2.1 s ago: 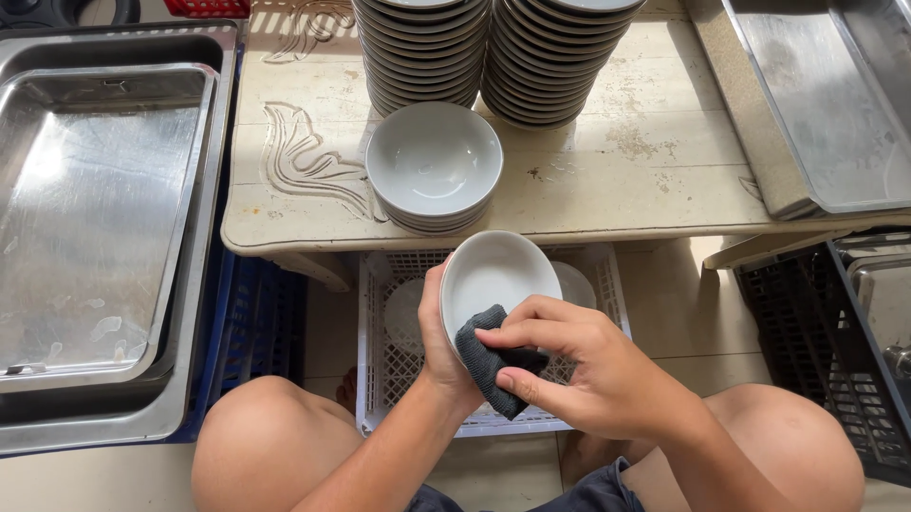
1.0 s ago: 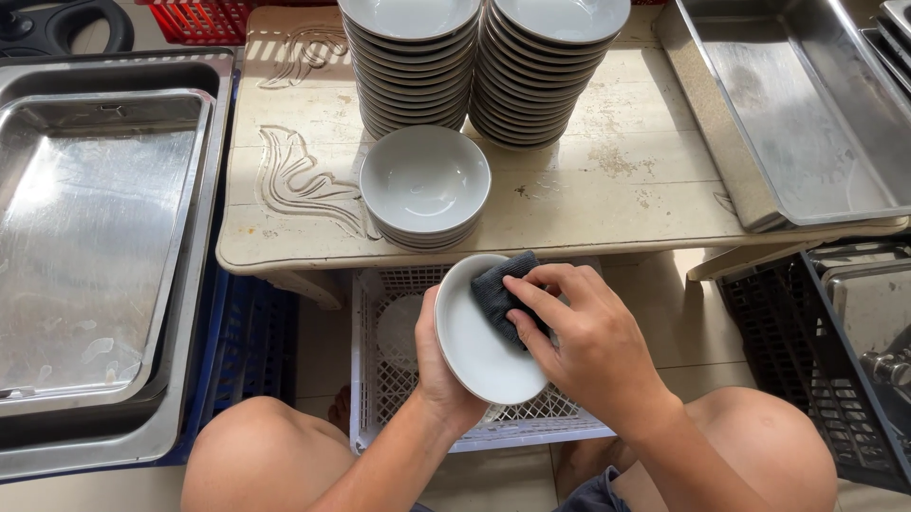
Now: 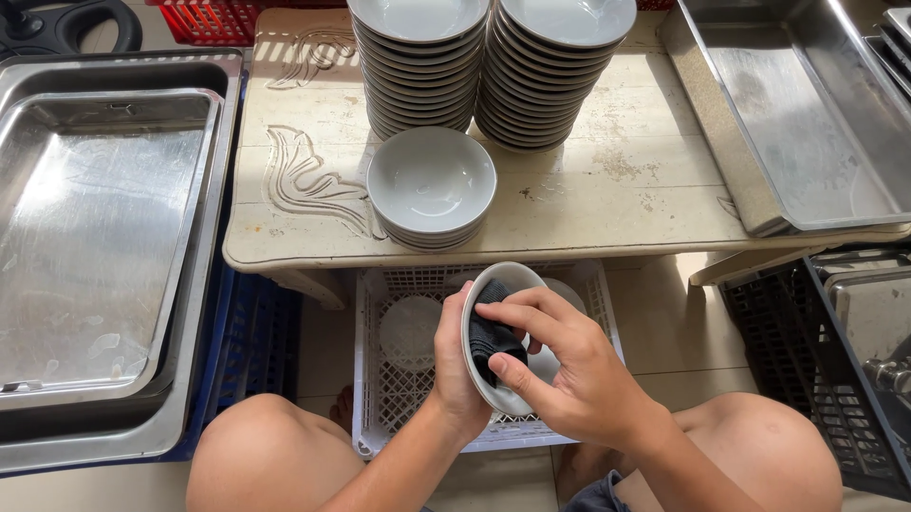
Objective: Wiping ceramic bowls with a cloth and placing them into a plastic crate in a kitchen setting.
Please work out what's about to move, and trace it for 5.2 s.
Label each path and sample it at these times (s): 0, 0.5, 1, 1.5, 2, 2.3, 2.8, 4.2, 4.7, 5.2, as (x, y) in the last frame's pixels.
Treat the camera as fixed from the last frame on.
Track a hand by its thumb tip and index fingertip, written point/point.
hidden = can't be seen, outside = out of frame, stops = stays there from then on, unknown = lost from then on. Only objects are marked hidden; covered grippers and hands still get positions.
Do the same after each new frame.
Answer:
white ceramic bowl: (511, 337) (493, 326) (485, 321) (514, 350) (502, 339) (515, 347) (510, 355) (510, 366) (503, 348) (493, 332)
dark gray cloth: (494, 334) (512, 304) (485, 366) (495, 318) (522, 293) (487, 355) (511, 293) (500, 318) (516, 296) (512, 309)
left hand: (471, 283)/(510, 316) (447, 274)/(500, 267) (434, 276)/(491, 310) (479, 287)/(512, 313) (462, 282)/(512, 283) (453, 277)/(504, 310) (473, 279)/(516, 291) (484, 289)/(516, 321) (467, 281)/(521, 286) (448, 275)/(499, 287)
right hand: (495, 359)/(479, 313) (516, 308)/(519, 282) (497, 379)/(478, 361) (498, 335)/(506, 302) (533, 308)/(524, 291) (494, 373)/(488, 348) (527, 311)/(515, 294) (502, 336)/(508, 311) (529, 311)/(522, 295) (529, 341)/(517, 312)

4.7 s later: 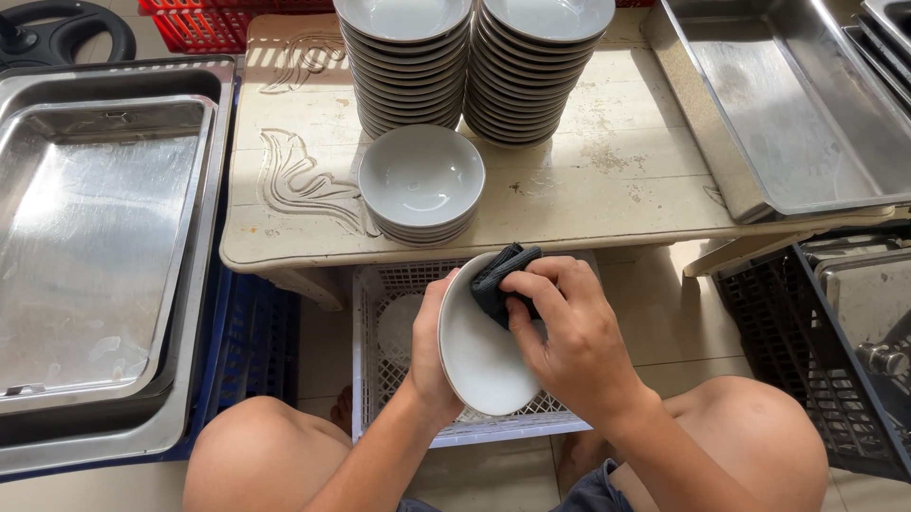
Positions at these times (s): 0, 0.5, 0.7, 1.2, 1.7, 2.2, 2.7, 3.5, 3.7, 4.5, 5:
white ceramic bowl: (492, 334) (482, 319) (474, 318) (483, 320) (449, 300) (454, 287) (479, 277) (496, 309) (488, 314) (468, 332) (458, 310)
dark gray cloth: (503, 283) (500, 296) (495, 294) (465, 292) (469, 355) (484, 344) (538, 325) (573, 286) (556, 257) (470, 304) (510, 337)
left hand: (456, 271)/(509, 274) (437, 265)/(487, 275) (427, 262)/(476, 269) (435, 263)/(484, 275) (392, 259)/(437, 276) (382, 256)/(448, 246) (496, 303)/(441, 242) (416, 253)/(493, 255) (413, 254)/(498, 252) (427, 262)/(477, 267) (394, 257)/(474, 240)
right hand: (516, 297)/(509, 282) (518, 327)/(505, 298) (514, 331)/(501, 287) (476, 330)/(467, 291) (478, 373)/(449, 336) (465, 376)/(479, 322) (517, 340)/(524, 307) (573, 266)/(550, 263) (557, 267)/(548, 254) (475, 339)/(455, 294) (506, 362)/(508, 338)

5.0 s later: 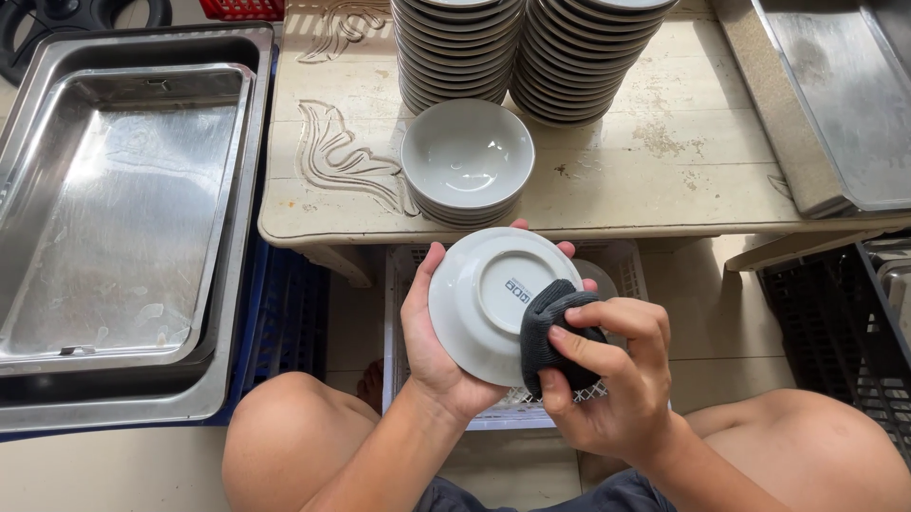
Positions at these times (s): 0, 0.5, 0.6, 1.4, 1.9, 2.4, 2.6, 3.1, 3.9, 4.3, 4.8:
white ceramic bowl: (505, 306) (537, 343) (527, 333) (515, 313) (525, 317) (542, 317) (533, 316) (567, 339) (545, 316) (561, 318) (579, 311)
dark gray cloth: (559, 337) (558, 311) (543, 333) (576, 335) (596, 335) (608, 310) (597, 349) (618, 296) (597, 348) (599, 366) (603, 363)
left hand: (439, 246)/(527, 231) (506, 268)/(552, 269) (483, 265)/(535, 270) (467, 254)/(527, 244) (481, 253)/(542, 246) (503, 260)/(563, 245) (486, 259)/(541, 244) (539, 279)/(587, 269) (514, 268)/(506, 286) (522, 309)/(516, 292) (549, 323)/(534, 298)
right hand: (554, 363)/(558, 338) (551, 337)/(544, 296) (531, 366)/(525, 333) (587, 344)/(566, 317) (611, 349)/(584, 329) (605, 317)/(615, 298) (590, 358)/(597, 339) (619, 300)/(608, 276) (577, 352)/(583, 309) (596, 346)/(593, 352) (607, 340)/(607, 349)

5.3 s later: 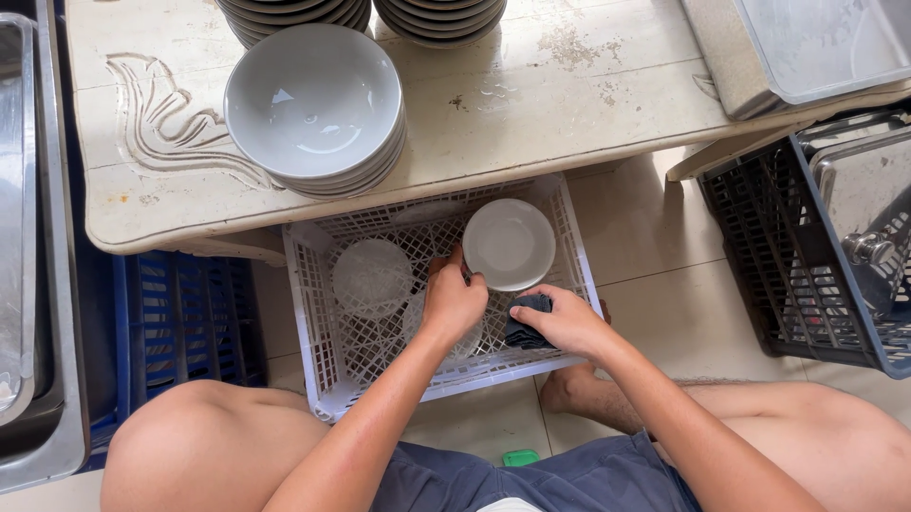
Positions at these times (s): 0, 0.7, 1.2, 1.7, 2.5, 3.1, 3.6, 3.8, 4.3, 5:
white ceramic bowl: (508, 245) (489, 249) stops
dark gray cloth: (528, 321) (507, 211) (438, 83) (394, 111) (397, 105) (403, 102) (409, 107) stops
white ceramic bowl: (313, 102) (313, 102) (313, 102) (303, 98) (308, 85) (312, 85) stops
left hand: (475, 275)/(456, 248) (371, 226)/(378, 187) (238, 167)/(181, 124) (252, 173)/(195, 128) (218, 152)/(186, 116) (205, 148)/(177, 118) (205, 144)/(177, 115) (204, 146)/(181, 117) stops
right hand: (516, 310)/(520, 302) (492, 203)/(508, 192) (422, 82)/(466, 30) (366, 104)/(373, 62) (349, 107)/(364, 57) (353, 102)/(371, 66) (362, 99)/(380, 70) stops

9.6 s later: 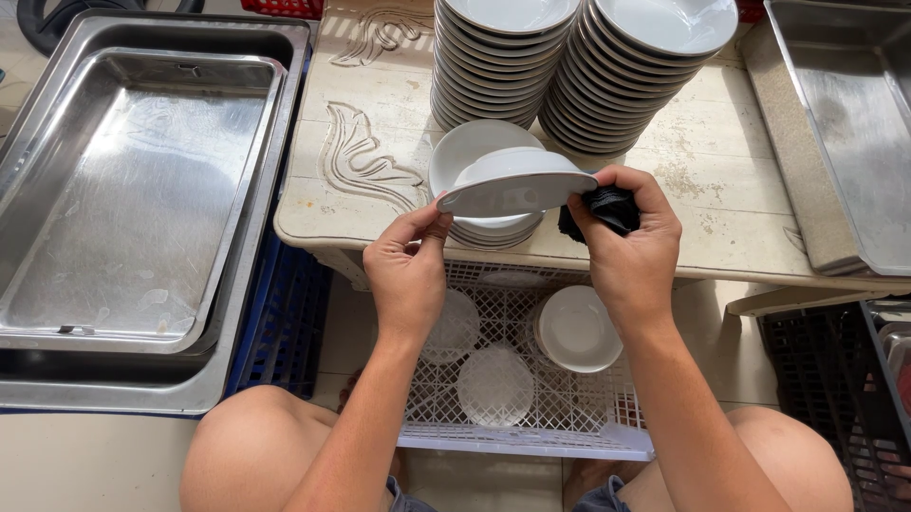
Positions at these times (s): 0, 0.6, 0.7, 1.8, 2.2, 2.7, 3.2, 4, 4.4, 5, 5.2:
dark gray cloth: (602, 212) (597, 211) (597, 211) (605, 208) (623, 213) (590, 336) (559, 322) (567, 404) (569, 378) (587, 317) (540, 391)
white ceramic bowl: (517, 183) (512, 183) (512, 183) (516, 179) (530, 185) (504, 294) (555, 345) (556, 361) (570, 378) (572, 388) (551, 353)
left hand: (447, 210)/(445, 198) (444, 209)/(445, 198) (444, 208)/(444, 198) (434, 205)/(435, 187) (458, 222)/(461, 213) (422, 254)/(519, 255) (500, 286)/(577, 296) (510, 306)/(542, 339) (528, 310)/(553, 366) (534, 307)/(589, 326) (498, 300)/(551, 352)
right hand: (561, 199)/(580, 184) (557, 200)/(577, 183) (556, 200)/(576, 183) (563, 196)/(586, 187) (597, 187)/(608, 175) (562, 296)/(570, 288) (550, 353)/(582, 284) (564, 429)/(554, 419) (566, 397)/(562, 387) (583, 354)/(589, 349) (552, 434)/(555, 422)

